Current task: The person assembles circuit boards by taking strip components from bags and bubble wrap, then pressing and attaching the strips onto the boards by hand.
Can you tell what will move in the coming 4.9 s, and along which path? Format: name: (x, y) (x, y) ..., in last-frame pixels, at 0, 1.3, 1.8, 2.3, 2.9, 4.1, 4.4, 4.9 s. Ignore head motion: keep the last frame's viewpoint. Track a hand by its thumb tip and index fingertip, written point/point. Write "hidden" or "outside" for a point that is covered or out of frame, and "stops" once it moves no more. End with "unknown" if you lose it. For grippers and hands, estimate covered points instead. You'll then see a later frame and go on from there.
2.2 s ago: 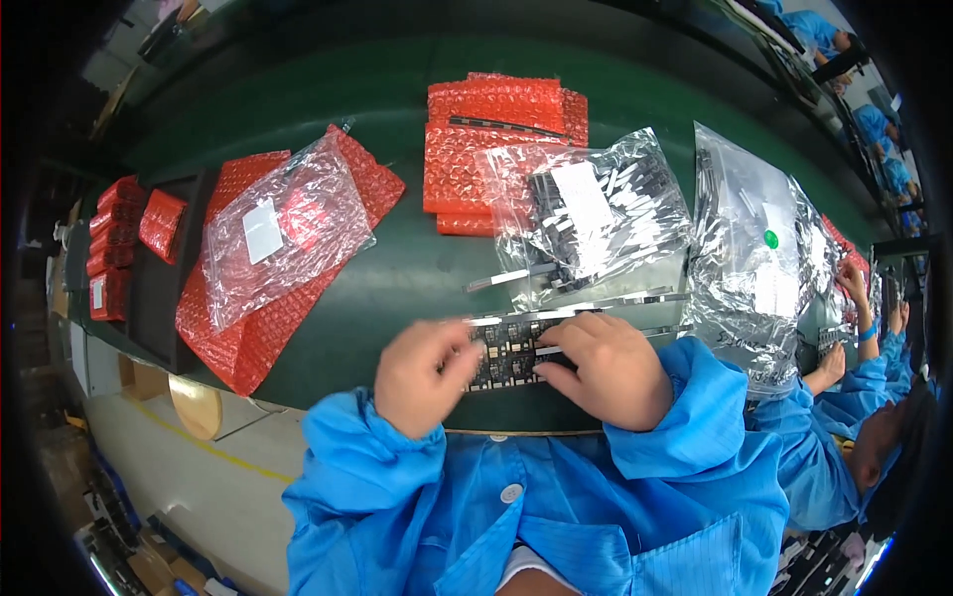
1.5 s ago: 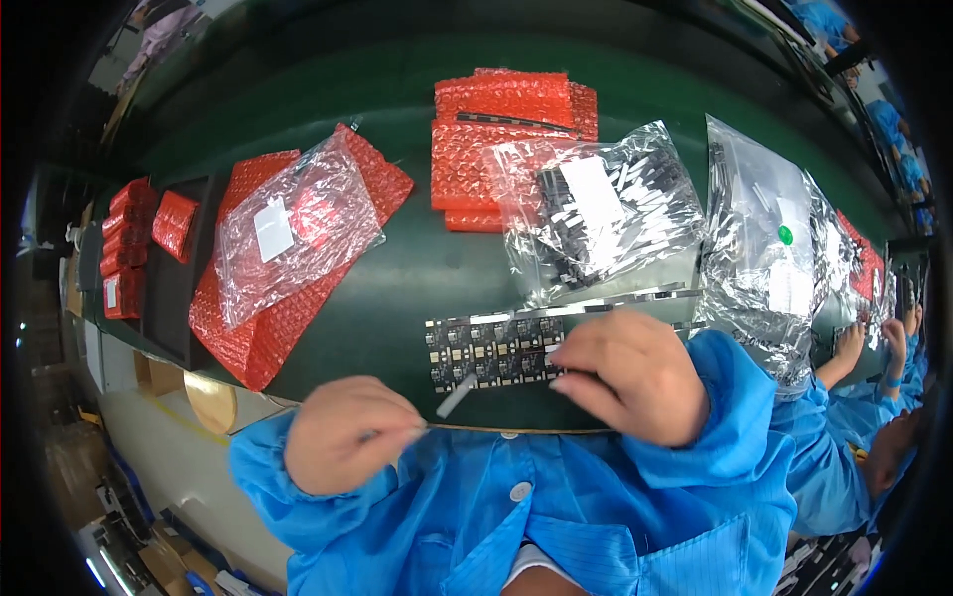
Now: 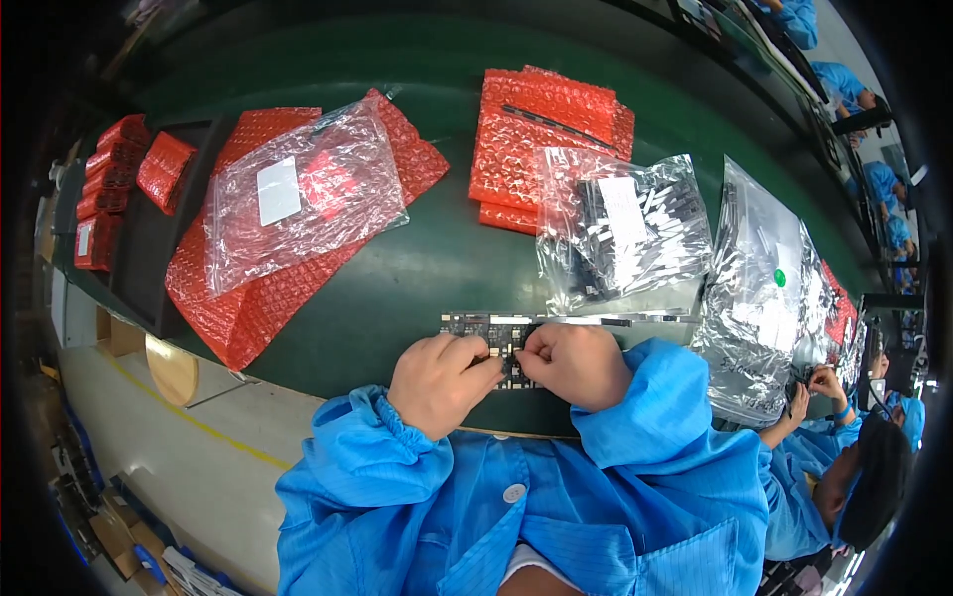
black circuit board panel: (503, 349) (501, 346) (501, 347) (498, 347) (524, 354) (509, 355) (509, 355) (501, 354)
black flex strip with white ends: hidden hidden hidden hidden (553, 245) (516, 259) (441, 402) (505, 357)
left hand: (490, 379)/(495, 368) (482, 383)/(498, 368) (482, 379)/(498, 364) (481, 379)/(498, 365) (548, 259)/(539, 232) (438, 272)/(431, 252) (405, 460)/(395, 443) (469, 370)/(465, 354)
right hand: (524, 358)/(532, 356) (516, 357)/(528, 353) (513, 355)/(526, 353) (515, 356)/(525, 353) (576, 364)/(582, 340) (598, 343)/(605, 321) (604, 417)/(615, 370) (523, 355)/(529, 343)

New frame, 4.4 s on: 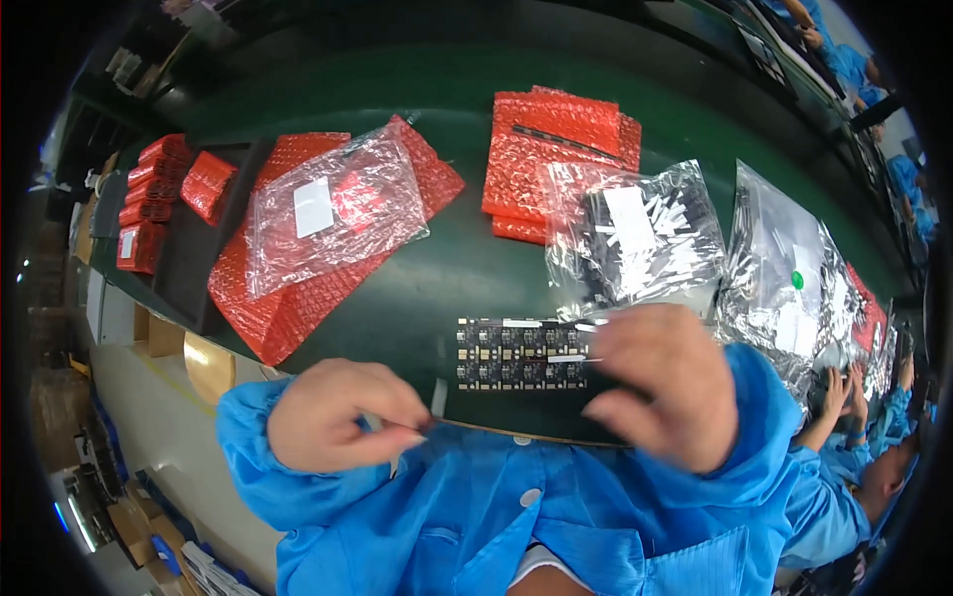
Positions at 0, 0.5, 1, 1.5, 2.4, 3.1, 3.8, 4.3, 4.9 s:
black flex strip with white ends: (441, 384) (513, 356) hidden hidden hidden hidden hidden hidden hidden
left hand: (406, 435)/(397, 417) (478, 368)/(475, 353) (487, 388)/(491, 370) (488, 387)/(489, 372) (487, 387)/(494, 369) (487, 388)/(492, 370) (487, 385)/(495, 370) (480, 382)/(494, 364) (566, 232)/(553, 236)
right hand: (593, 407)/(597, 358) (530, 356)/(537, 345) (518, 359)/(528, 359) (520, 361)/(531, 361) (516, 359)/(530, 358) (513, 360)/(527, 360) (511, 359)/(526, 356) (591, 355)/(602, 331) (624, 368)/(632, 349)

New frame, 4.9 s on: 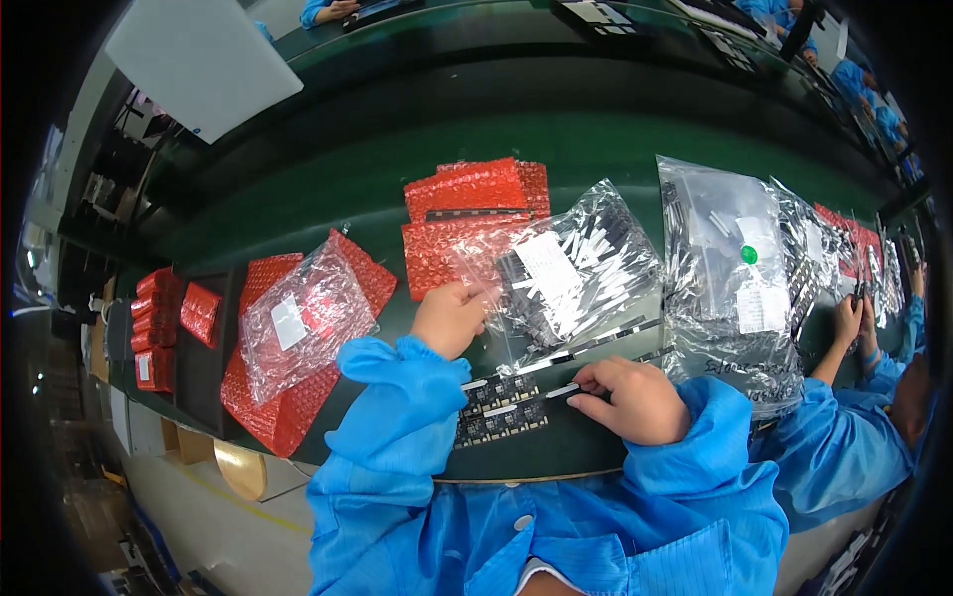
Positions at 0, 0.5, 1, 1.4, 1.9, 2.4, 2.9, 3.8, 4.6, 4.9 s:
black circuit board panel: (488, 410) (488, 410) (464, 398) (473, 404) (471, 407) (468, 406) (464, 407) (485, 411) stops
black flex strip with white ends: hidden (389, 414) (463, 437) hidden hidden hidden hidden (507, 404) stops
left hand: (499, 292)/(494, 296) (339, 472)/(339, 467) (433, 449)/(429, 440) (449, 445)/(439, 425) (450, 446)/(443, 432) (450, 444)/(447, 430) (451, 445)/(447, 432) (440, 444)/(436, 421) (485, 469)/(475, 413) (447, 435)/(442, 390)
right hand: (579, 402)/(585, 382) (555, 402)/(554, 370) (445, 456)/(442, 438) (468, 418)/(479, 416) (467, 417)/(479, 413) (468, 417)/(480, 413) (463, 417)/(477, 413) (565, 401)/(564, 374) (527, 464)/(510, 412) (589, 404)/(586, 353)

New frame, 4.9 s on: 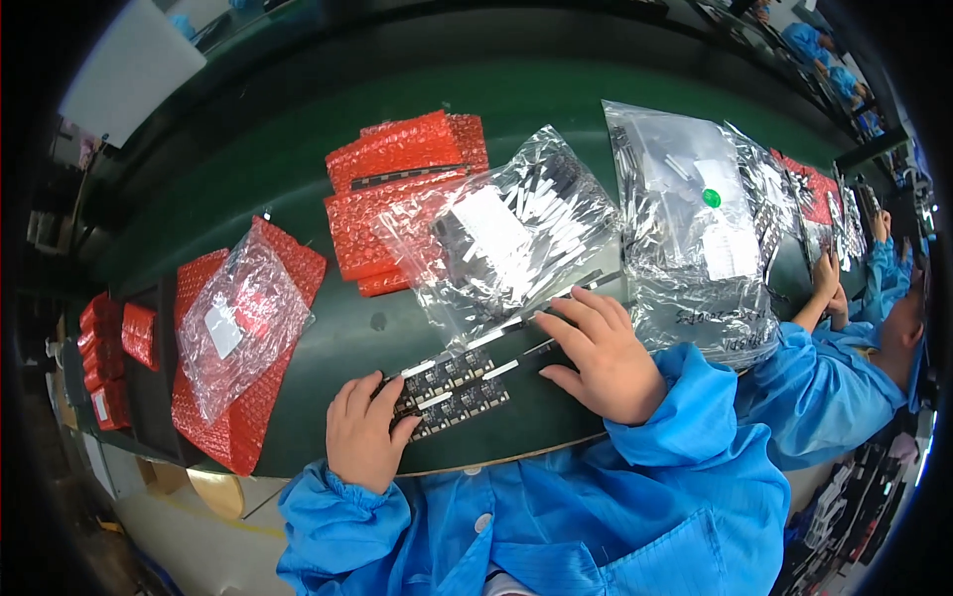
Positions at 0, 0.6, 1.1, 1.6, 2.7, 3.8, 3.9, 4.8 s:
black circuit board panel: (450, 390) (456, 464) (498, 452) (851, 200) (832, 239) (758, 248) (759, 253) (775, 246)
left hand: (407, 426)/(392, 378) (374, 485)/(384, 450) (392, 465)/(364, 392) (342, 381)/(315, 297) (345, 403)/(343, 359) (372, 378)/(378, 336) stops
right hand: (555, 373)/(544, 318) (513, 421)/(493, 378) (569, 455)/(550, 423) (842, 260)/(834, 245) (775, 418)/(786, 342) (770, 259)/(754, 267) (769, 267)/(758, 272) (779, 275)/(769, 272)

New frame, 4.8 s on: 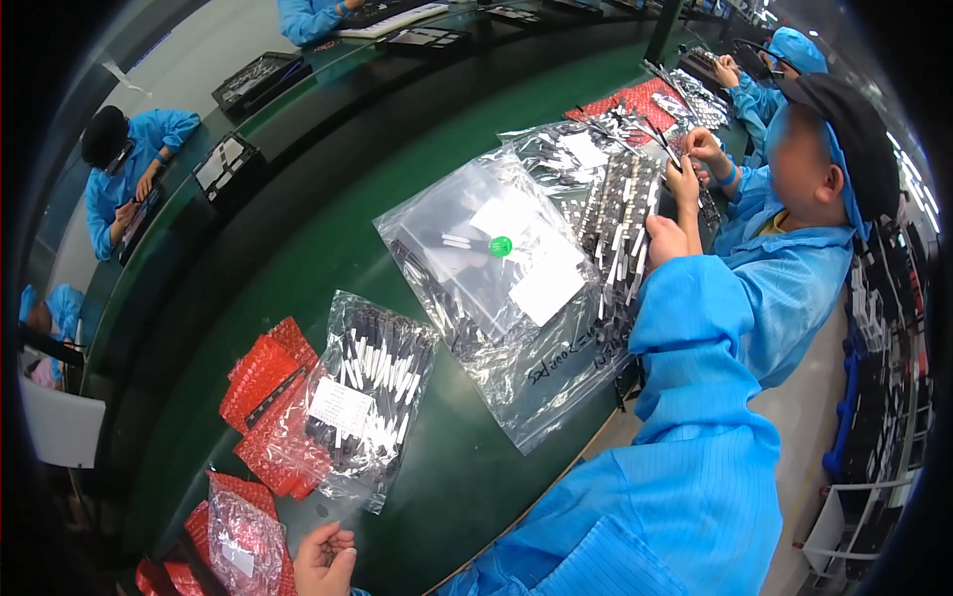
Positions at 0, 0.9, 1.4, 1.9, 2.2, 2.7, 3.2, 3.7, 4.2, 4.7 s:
black circuit board panel: (627, 194) (605, 209) hidden hidden hidden hidden hidden hidden hidden hidden
black circuit board panel: hidden hidden (270, 400) (270, 400) (270, 400) (285, 396) (291, 403) (291, 413) (209, 466) (404, 551)
folded red bubble wrap stack: (276, 404) (276, 404) (276, 404) (276, 404) (276, 404) (276, 404) (288, 413) (294, 423) (285, 444) (285, 444)
left hand: (343, 551)/(328, 522) (347, 555)/(331, 528) (362, 548)/(347, 526) (289, 521)/(284, 506) (228, 444)/(226, 437) (278, 423)/(264, 406) (293, 432)/(278, 414) (300, 445)/(281, 431) (204, 475)/(200, 476) (370, 567)/(362, 554)
right hand: (647, 216)/(638, 220) (648, 215)/(649, 230) (699, 213)/(662, 164) (441, 529)/(434, 525) (435, 497)/(417, 506) (433, 514)/(419, 520) (431, 509)/(416, 514) (431, 508)/(414, 514) (434, 506)/(416, 511) (430, 493)/(420, 499)

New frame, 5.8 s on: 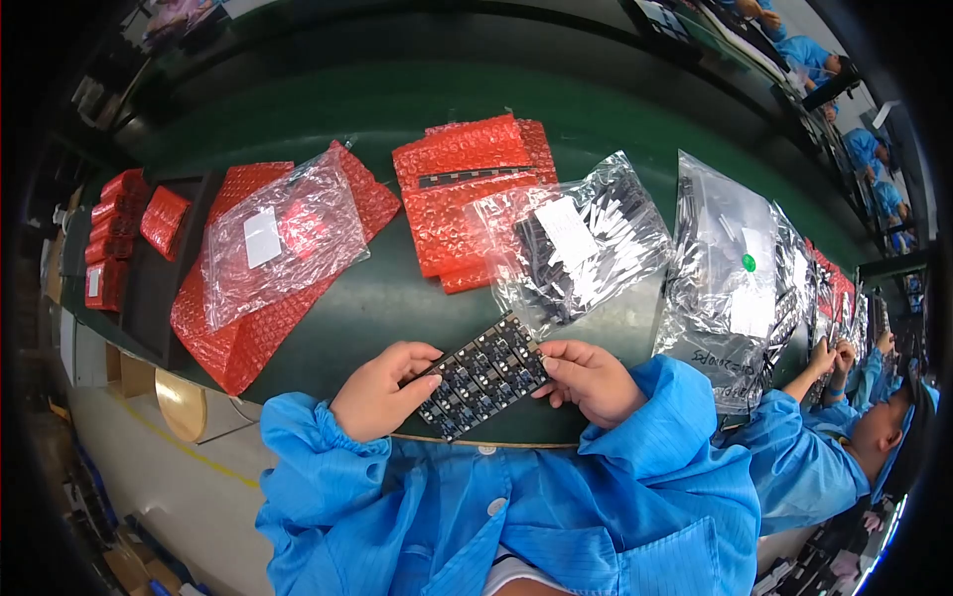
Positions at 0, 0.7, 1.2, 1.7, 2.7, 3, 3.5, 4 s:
black circuit board panel: (481, 377) (481, 377) (463, 362) (526, 374) stops
black flex strip with white ends: hidden hidden hidden hidden (514, 237) (493, 231) (457, 358) (564, 331)
small clear bag of flex strips: (575, 246) (575, 246) (575, 246) (571, 243) (573, 227) (570, 229) (592, 226) (592, 226)
left hand: (434, 382)/(436, 357) (433, 389)/(435, 364) (455, 419)/(461, 405) (458, 349)/(456, 332) (507, 245)/(493, 243) (438, 241)/(436, 254) (409, 421)/(409, 410) (549, 407)/(552, 390)
right hand: (547, 361)/(527, 354) (543, 346)/(524, 336) (529, 376)/(514, 361) (597, 327)/(599, 306) (555, 317)/(555, 289) (556, 318)/(555, 290) (610, 331)/(613, 292) (591, 404)/(593, 379)

